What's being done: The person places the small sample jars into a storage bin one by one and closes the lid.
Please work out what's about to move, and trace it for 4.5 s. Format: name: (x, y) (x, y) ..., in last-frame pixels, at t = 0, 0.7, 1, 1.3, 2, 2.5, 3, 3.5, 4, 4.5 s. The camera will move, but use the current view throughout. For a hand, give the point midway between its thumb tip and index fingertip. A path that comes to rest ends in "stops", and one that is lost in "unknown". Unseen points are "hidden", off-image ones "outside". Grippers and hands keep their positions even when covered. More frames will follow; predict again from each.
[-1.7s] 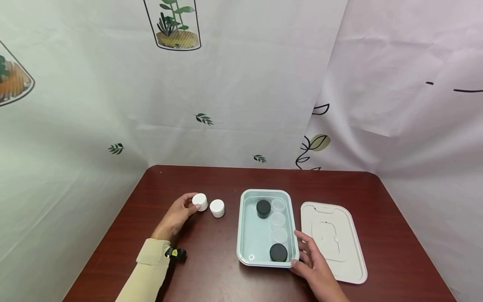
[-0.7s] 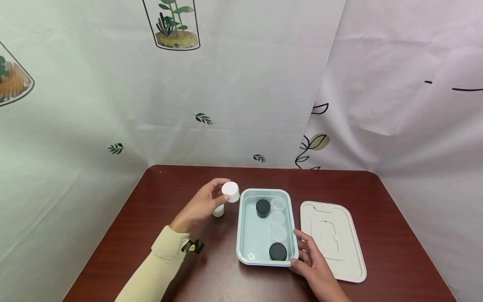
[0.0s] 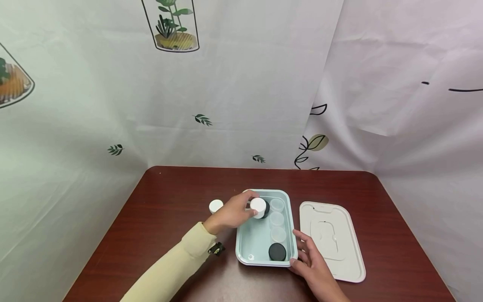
small white jar: (258, 207) (263, 215) (265, 219) (266, 221) (266, 222) (262, 221) stops
left hand: (255, 207) (260, 216) (258, 221) (257, 222) (256, 223) (248, 201) (212, 187) (209, 207) (210, 210) (208, 205)

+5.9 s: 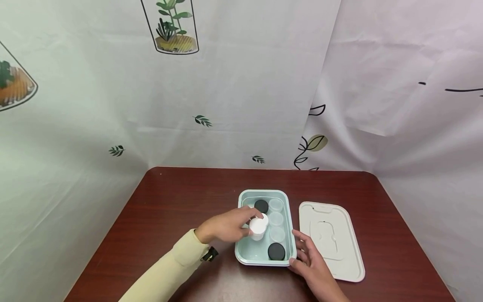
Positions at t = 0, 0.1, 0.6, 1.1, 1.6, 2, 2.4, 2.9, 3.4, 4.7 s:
small white jar: (257, 228) (258, 231) (261, 237) stops
left hand: (253, 229) (254, 230) (255, 239) (255, 240) (257, 237) (268, 222) (287, 232) (310, 266) (312, 280) (307, 268)
right hand: (289, 248) (289, 247) (288, 247) (288, 247) (288, 247) (299, 244) (322, 243) (366, 251) (374, 261) (361, 269)

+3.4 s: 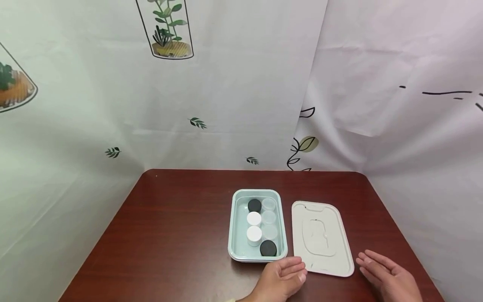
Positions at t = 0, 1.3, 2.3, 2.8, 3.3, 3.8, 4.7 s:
white storage bin lid: (321, 237) (324, 239) (347, 233) (300, 206) (266, 194) (258, 194) (260, 187)
left hand: (302, 273) (298, 263) (314, 265) (266, 235) (235, 227) (227, 227) (222, 195)
right hand: (363, 256) (350, 264) (385, 265) (332, 233) (295, 197) (283, 184) (288, 194)

